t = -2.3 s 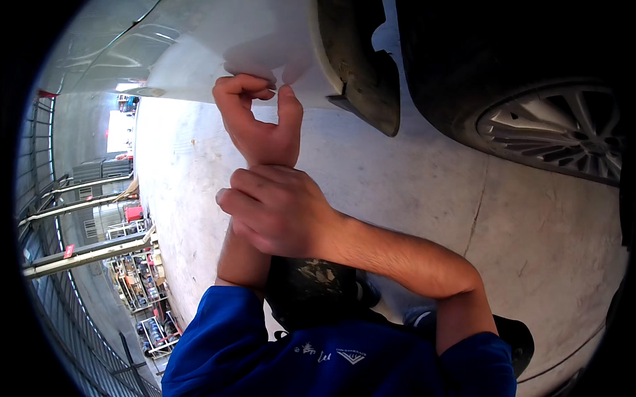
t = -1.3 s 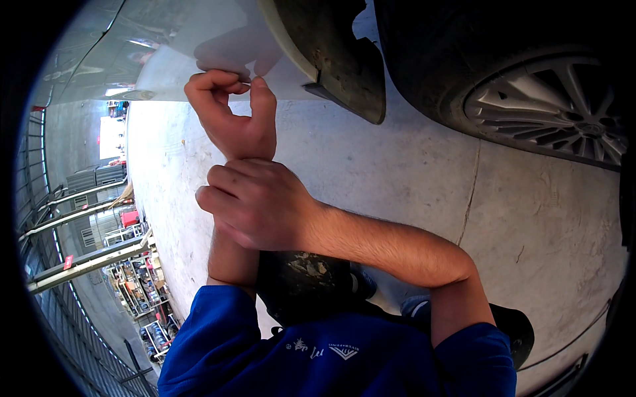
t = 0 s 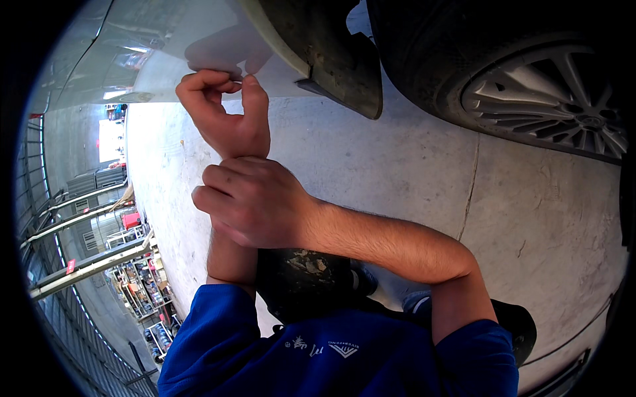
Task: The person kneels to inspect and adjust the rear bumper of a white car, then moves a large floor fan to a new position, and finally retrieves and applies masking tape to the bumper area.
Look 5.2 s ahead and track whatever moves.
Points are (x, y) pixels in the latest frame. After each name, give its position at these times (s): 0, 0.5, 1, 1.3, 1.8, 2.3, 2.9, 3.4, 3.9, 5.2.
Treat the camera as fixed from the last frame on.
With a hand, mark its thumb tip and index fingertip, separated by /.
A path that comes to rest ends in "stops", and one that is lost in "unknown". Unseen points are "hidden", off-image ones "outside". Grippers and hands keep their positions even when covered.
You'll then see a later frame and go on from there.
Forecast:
small metal screw: (237, 81) (239, 81) (237, 81) (231, 84) (223, 82) (217, 82) (222, 82) (247, 76) (241, 78) hidden
left hand: (250, 77)/(220, 71) (251, 79)/(221, 72) (252, 79)/(221, 74) (248, 80)/(219, 76) (239, 77)/(212, 76) (227, 79)/(205, 80) (232, 80)/(212, 79) (252, 82)/(234, 80) (255, 78)/(232, 75) (432, 258)/(452, 255)
right hand: (222, 210)/(215, 200) (222, 210)/(216, 200) (220, 212)/(217, 201) (218, 211)/(218, 204) (336, 123)/(349, 104) (357, 116)/(360, 114) (360, 117)/(362, 113) (365, 114)/(372, 112) (359, 111)/(370, 107) (352, 138)/(371, 112)

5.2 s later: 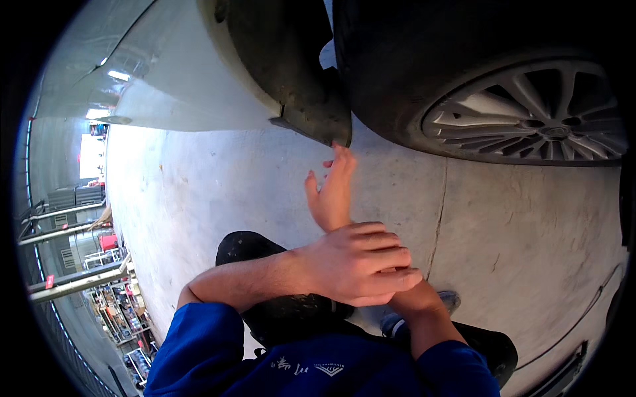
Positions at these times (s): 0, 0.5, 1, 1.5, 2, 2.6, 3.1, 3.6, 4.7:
left hand: (395, 278)/(414, 274) (393, 259)/(410, 252) (379, 241)/(392, 225) (346, 187)/(347, 175) (339, 179)/(334, 170) (333, 170)/(323, 161) (310, 162)/(301, 155) (309, 165)/(300, 161) (317, 167)/(310, 156)
right hand: (319, 169)/(337, 145) (253, 242)/(253, 220) (266, 248)/(266, 231) (328, 135)/(295, 159) (339, 140)/(322, 154) (328, 143)/(314, 156) (318, 146)/(300, 145) (310, 151)/(296, 151) (298, 155)/(298, 161)

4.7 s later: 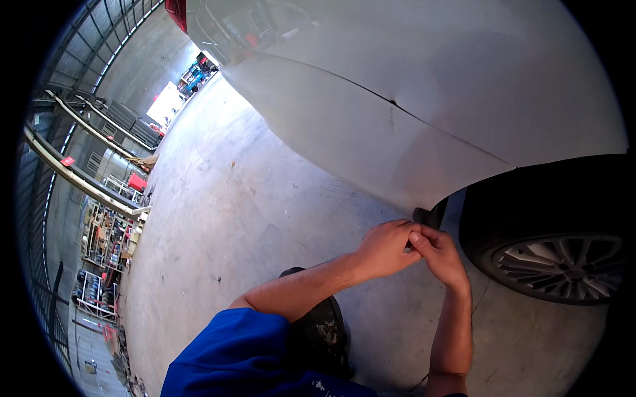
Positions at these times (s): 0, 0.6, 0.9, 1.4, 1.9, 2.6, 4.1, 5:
left hand: (418, 249)/(416, 238) (417, 246)/(420, 236) (416, 247)/(420, 237) (413, 248)/(417, 236) (414, 248)/(418, 237) (418, 247)/(417, 236) (232, 351)/(256, 341) (135, 364)/(148, 360)
right hand: (414, 234)/(405, 237) (412, 236)/(405, 236) (411, 235)/(404, 234) (410, 235)/(401, 234) (409, 235)/(401, 234) (413, 234)/(406, 236) outside outside

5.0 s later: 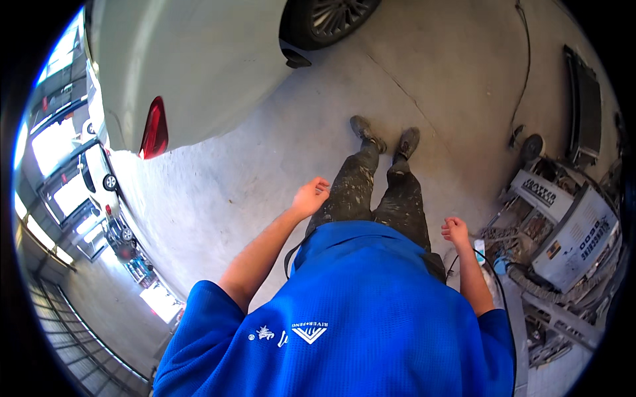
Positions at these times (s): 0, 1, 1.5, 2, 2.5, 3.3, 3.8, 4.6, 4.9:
small metal screw: hidden hidden (275, 241) (254, 181) hidden hidden hidden hidden hidden
left hand: (327, 192)/(326, 186) (284, 229)/(284, 223) (267, 234)/(269, 233) (255, 184)/(257, 181) (287, 149)/(287, 146) outside outside unknown
right hand: (447, 219)/(445, 220) (455, 172)/(454, 173) (388, 197)/(390, 192) (413, 245)/(414, 241) (464, 210)/(456, 208) (536, 60)/(528, 58) unknown

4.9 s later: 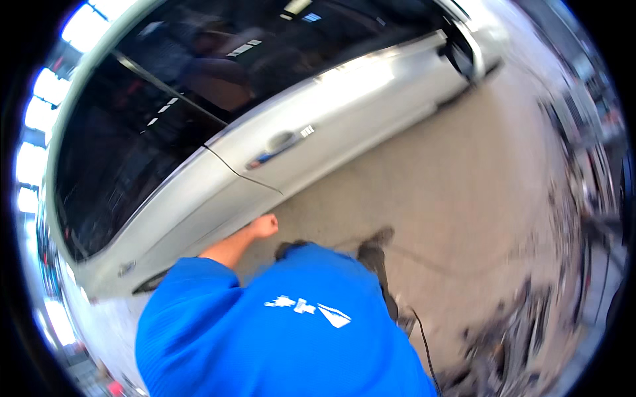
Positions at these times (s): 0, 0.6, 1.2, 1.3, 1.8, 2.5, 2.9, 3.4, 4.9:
left hand: (277, 229)/(276, 226) (338, 274)/(334, 276) (354, 209)/(352, 211) (364, 210)/(362, 212) (426, 144)/(419, 145) (509, 64)/(505, 61) (506, 61)/(503, 62) (505, 57)/(493, 58) (491, 1)/(489, 1)
right hand: (383, 300)/(379, 301) (437, 173)/(433, 176) (460, 189)/(459, 191) (464, 187)/(464, 190) (487, 155)/(483, 158) (517, 137)/(513, 141) (524, 139)/(521, 142) (530, 93)/(529, 95) (536, 36)/(535, 36)

